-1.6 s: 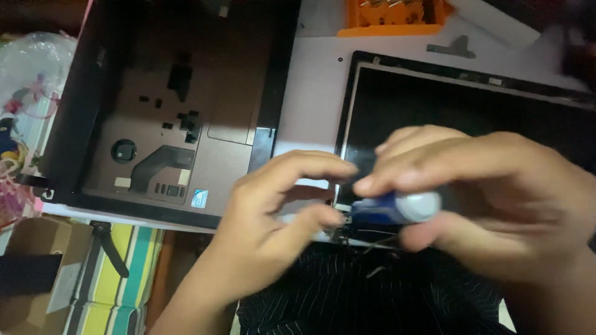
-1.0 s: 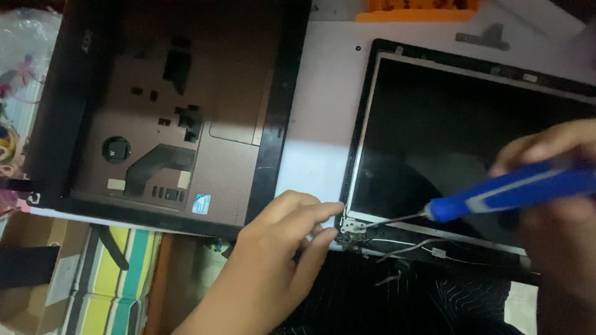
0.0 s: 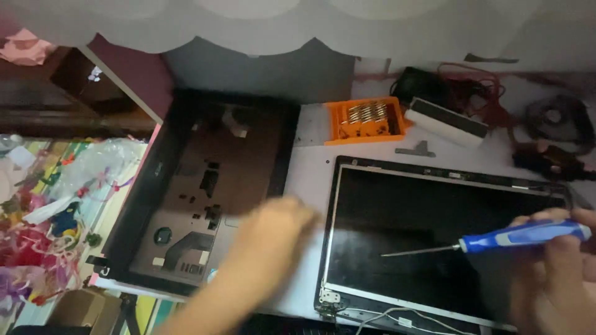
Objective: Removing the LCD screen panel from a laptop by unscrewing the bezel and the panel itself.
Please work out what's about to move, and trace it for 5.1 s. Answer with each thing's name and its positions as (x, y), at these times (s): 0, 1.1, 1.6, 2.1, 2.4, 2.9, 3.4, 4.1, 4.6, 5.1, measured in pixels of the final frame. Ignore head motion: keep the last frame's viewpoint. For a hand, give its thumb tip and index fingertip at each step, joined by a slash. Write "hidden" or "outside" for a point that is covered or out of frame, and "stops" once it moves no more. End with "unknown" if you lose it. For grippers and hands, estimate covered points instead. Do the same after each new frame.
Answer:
blue-handled screwdriver: (498, 240) hidden outside outside outside outside outside outside outside outside
left hand: (302, 236)/(312, 231) (380, 323)/(382, 271) outside/(499, 322) outside/(506, 320) outside/(505, 321) outside outside outside outside outside

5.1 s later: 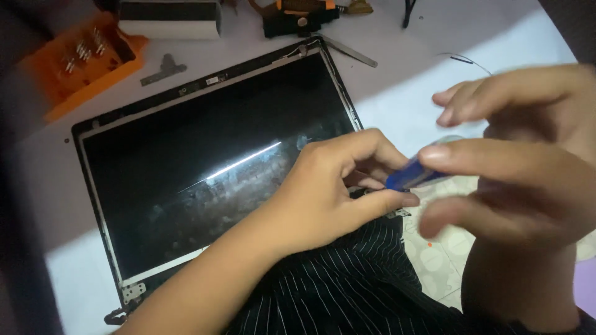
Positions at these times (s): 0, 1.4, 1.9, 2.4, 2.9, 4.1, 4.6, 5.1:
blue-handled screwdriver: (415, 172) (421, 178) (430, 164) (479, 150) (564, 176) hidden hidden (148, 60)
left hand: (414, 207)/(406, 179) (421, 207)/(400, 184) (402, 210)/(403, 168) (381, 205)/(378, 189) (101, 165)/(117, 151) (123, 329)/(111, 286) outside (112, 313)/(97, 269)
right hand: (420, 230)/(437, 149) (402, 210)/(438, 181) (435, 178)/(463, 124) (508, 151)/(544, 100) (542, 202)/(522, 184) (428, 187)/(407, 164) (425, 175)/(412, 170) (144, 113)/(52, 18)

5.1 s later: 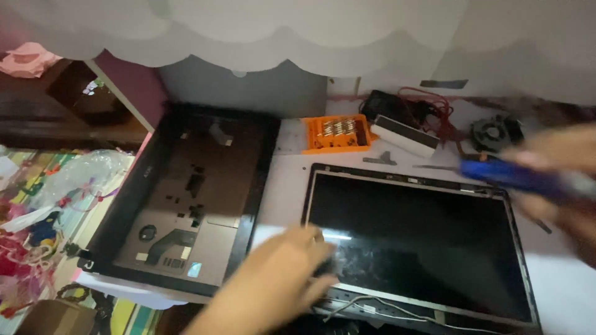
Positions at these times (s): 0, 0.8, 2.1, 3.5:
blue-handled screwdriver: (503, 174) (317, 139) (322, 128) hidden
left hand: (333, 279)/(331, 247) (309, 261)/(309, 227) (280, 182)/(269, 177) (314, 312)/(305, 252)
right hand: (468, 189)/(464, 141) (325, 160)/(319, 137) (329, 142)/(330, 116) (421, 327)/(411, 291)

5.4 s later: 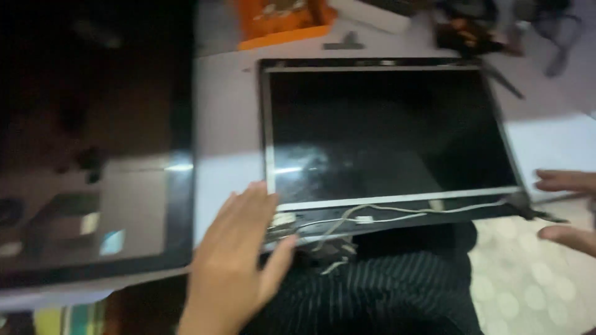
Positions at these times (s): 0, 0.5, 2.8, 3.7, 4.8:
blue-handled screwdriver: hidden (578, 222) outside outside outside
laptop lid with LCD panel: (384, 144) (389, 157) (375, 156) stops
left hand: (293, 239)/(275, 197) (237, 247)/(239, 205) (357, 193)/(344, 175) (461, 75)/(451, 56) (469, 64)/(461, 49)
right hand: (544, 242)/(541, 190) (546, 231)/(539, 218) outside outside outside

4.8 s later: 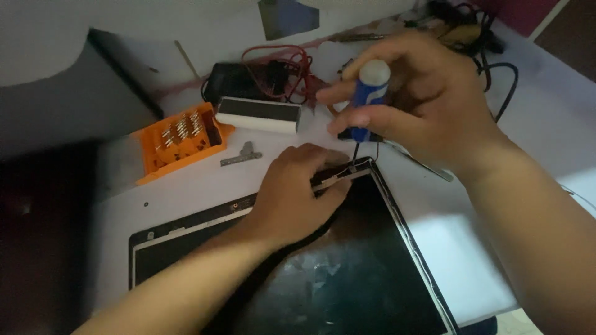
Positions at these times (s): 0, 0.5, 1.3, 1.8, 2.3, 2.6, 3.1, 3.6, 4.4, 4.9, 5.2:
blue-handled screwdriver: (365, 110) (372, 121) (371, 117) (375, 118) (383, 110) (370, 112) (368, 117) (372, 116) (378, 109) (411, 82) (403, 96)
left hand: (349, 181)/(349, 155) (356, 152)/(368, 146) (352, 156)/(367, 145) (356, 155)/(365, 150) (359, 158)/(361, 150) (361, 160)/(369, 144) (360, 159)/(362, 155) (358, 159)/(362, 150) (338, 159)/(358, 141) (359, 174)/(364, 146) (357, 182)/(360, 166)
right hand: (355, 124)/(352, 79) (389, 115)/(371, 66) (371, 105)/(360, 63) (367, 103)/(368, 53) (390, 93)/(383, 34) (363, 100)/(371, 14) (382, 95)/(375, 51) (363, 107)/(364, 51) (375, 91)/(388, 37) (425, 38)/outside (413, 46)/(437, 6)

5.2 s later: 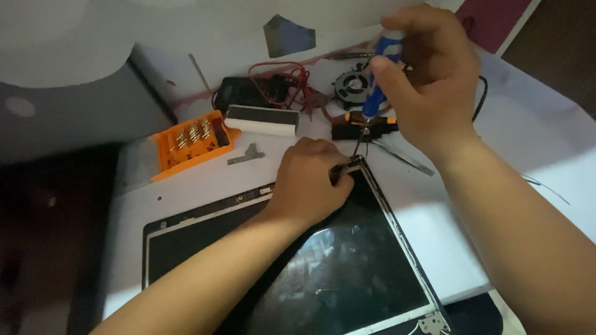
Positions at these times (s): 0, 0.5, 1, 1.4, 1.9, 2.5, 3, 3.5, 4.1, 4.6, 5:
blue-handled screwdriver: (376, 93) (363, 100) (362, 102) (361, 101) (357, 103) (358, 105) (359, 97) (402, 62) (363, 97) (323, 148) (84, 227)
left hand: (347, 173)/(350, 161) (349, 172)/(348, 155) (344, 172)/(347, 162) (328, 159)/(348, 152) (339, 153)/(356, 144) (347, 153)/(351, 149) (344, 165)/(349, 153) (340, 156)/(342, 151) (121, 166)/(121, 180) (33, 180)/(35, 149) outside
right hand: (382, 55)/(395, 25) (361, 75)/(371, 43) (360, 76)/(371, 48) (360, 75)/(370, 47) (366, 79)/(361, 58) (362, 84)/(367, 48) (375, 65)/(363, 40) (427, 30)/(443, 8) (388, 57)/(378, 43) (332, 113)/(329, 79) (89, 222)/(59, 163)

